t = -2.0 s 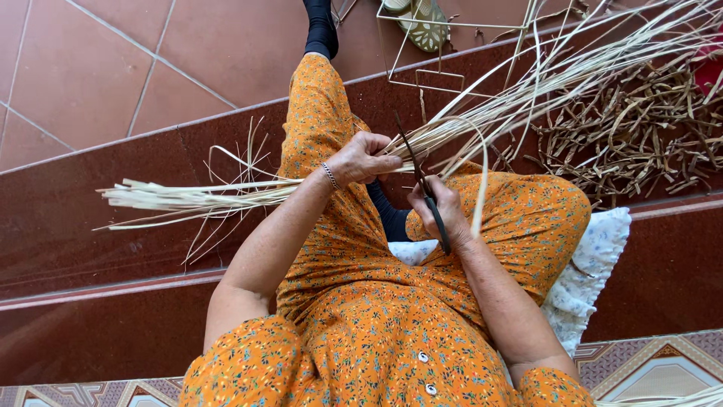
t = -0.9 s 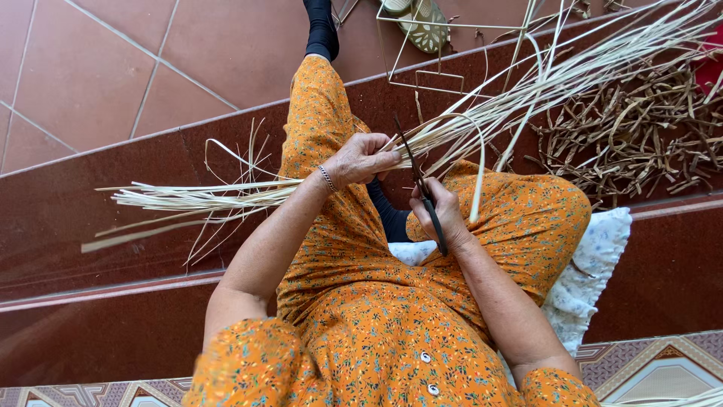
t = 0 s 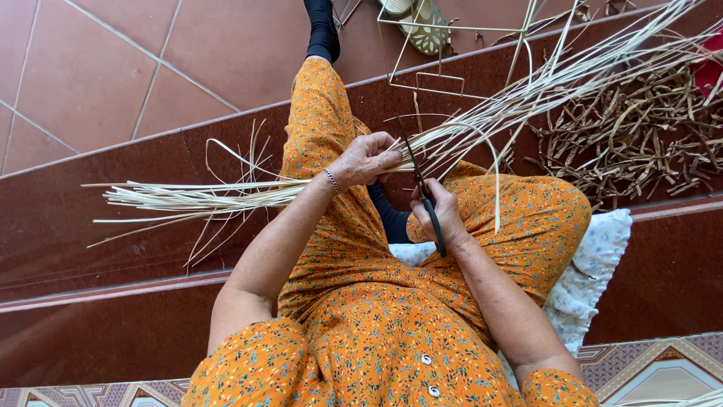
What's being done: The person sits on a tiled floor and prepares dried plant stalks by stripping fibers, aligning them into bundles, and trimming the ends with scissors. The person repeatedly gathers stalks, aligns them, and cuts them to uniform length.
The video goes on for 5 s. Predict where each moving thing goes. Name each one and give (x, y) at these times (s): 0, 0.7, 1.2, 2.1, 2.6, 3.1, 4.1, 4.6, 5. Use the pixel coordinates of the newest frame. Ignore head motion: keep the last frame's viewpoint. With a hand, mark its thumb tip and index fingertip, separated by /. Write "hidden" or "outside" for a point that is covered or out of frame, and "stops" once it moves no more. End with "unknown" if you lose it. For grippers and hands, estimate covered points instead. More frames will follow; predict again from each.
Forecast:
black-handled scissors: (421, 188) (422, 189) (422, 189) (422, 190) (425, 196) (638, 263) (638, 321) stops
bundle of pale stalks: (361, 167) (362, 171) (361, 174) (338, 182) (242, 193) (249, 164) (186, 162) (266, 325) (300, 264)
left hand: (398, 155)/(399, 156) (400, 160)/(394, 171) (401, 159)/(398, 170) (403, 163)/(401, 170) (402, 164)/(396, 173) (381, 141)/(371, 138) outside outside outside
right hand: (413, 203)/(417, 197) (411, 203)/(415, 198) (411, 201)/(414, 193) (409, 199)/(411, 192) (407, 200)/(409, 198) (596, 257)/(613, 247) (446, 233)/(536, 153) (318, 332)/(248, 284) (422, 251)/(416, 239)

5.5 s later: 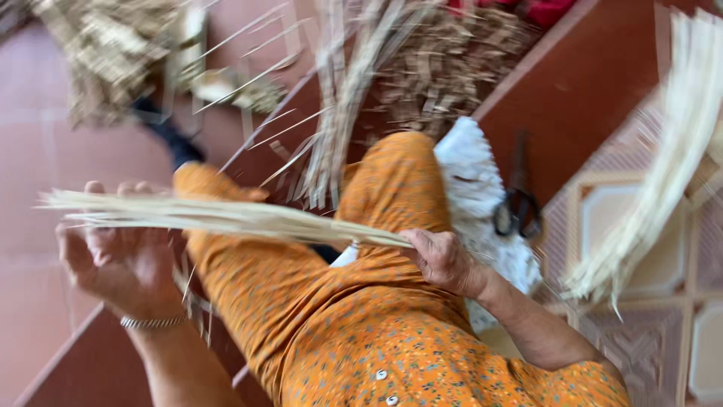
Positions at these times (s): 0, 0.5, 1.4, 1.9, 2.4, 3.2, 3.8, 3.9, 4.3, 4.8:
bundle of pale stalks: (237, 218) (597, 103) (564, 142) stops
loose bundle of long pale stalks: (345, 96) (345, 96) (345, 96) (345, 96) (379, 79) (340, 34) outside outside outside outside
left hand: (70, 231)/(101, 203) (279, 152)/(295, 145) (322, 175)/(322, 170) (372, 173)/(332, 146) (345, 165)/(344, 158) (299, 134)/(305, 143) (283, 174)/(291, 175) (286, 179)/(294, 180) (291, 187)/(299, 187) (282, 182)/(291, 182)
right hand: (410, 248)/(404, 235) (571, 188)/(585, 187) (532, 266)/(527, 243) unknown

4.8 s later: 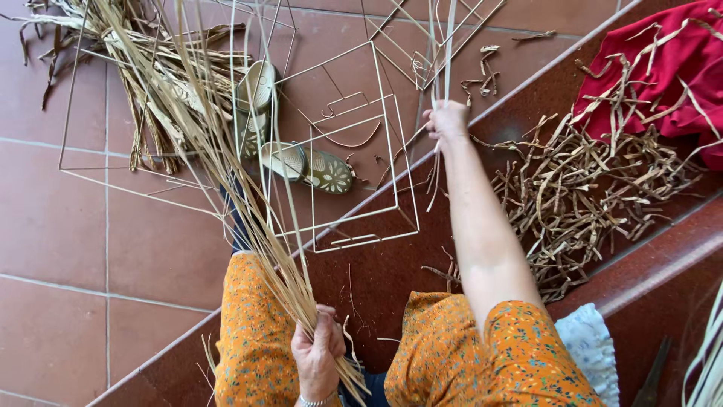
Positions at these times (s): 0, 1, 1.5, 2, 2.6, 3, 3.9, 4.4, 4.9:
loose bundle of long pale stalks: (226, 175) outside outside (90, 316) (130, 290) (322, 287) outside outside outside
rectangular wire frame: (345, 153) (339, 174) (307, 199) outside outside stops
left hand: (323, 314)/(333, 311) (233, 359)/(254, 358) (226, 355)/(250, 350) (260, 329)/(277, 318) (287, 316)/(307, 310) (357, 352)/(367, 342) (400, 360)/(379, 306) (406, 345)/(396, 310) (404, 372)/(373, 289)
right hand: (436, 113)/(433, 103) (391, 180)/(399, 170) (503, 185)/(487, 175) outside (433, 134)/(428, 131) outside/(288, 283) outside outside (433, 354)/(413, 338)

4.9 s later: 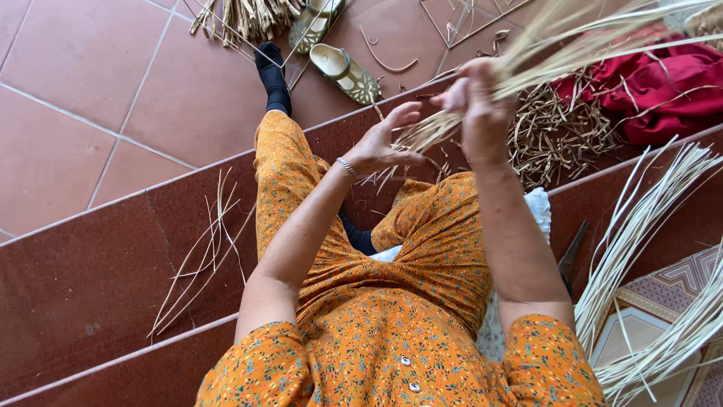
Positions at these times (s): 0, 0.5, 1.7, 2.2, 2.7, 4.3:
loose bundle of long pale stalks: (531, 68) (575, 107) (524, 151) (534, 156) (551, 161) (476, 118)
left hand: (424, 163)/(419, 105) (366, 160)/(369, 161) (365, 190)/(367, 187) (364, 133)/(364, 128) (391, 154)/(397, 153) (233, 215)/(206, 206)
right hand: (485, 67)/(467, 78) outside (660, 175)/(649, 182) (663, 193)/(655, 209) (676, 200)/(667, 215) (639, 103)/(633, 122)

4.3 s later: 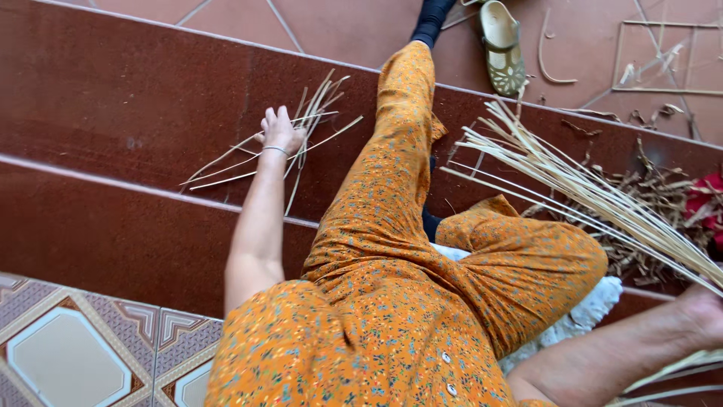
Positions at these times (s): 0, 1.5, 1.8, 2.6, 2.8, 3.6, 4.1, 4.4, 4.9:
loose bundle of long pale stalks: (587, 198) (623, 278) (619, 282) (637, 321) (643, 325) (633, 326) (617, 293) (612, 277) (607, 269)
left hand: (302, 129)/(283, 103) (451, 168)/(444, 177) (470, 210)/(473, 209) (537, 246)/(539, 238) (541, 257)/(537, 251) (526, 245)/(517, 248) (484, 202)/(479, 209) (482, 164)/(484, 173) (500, 238)/(517, 226)

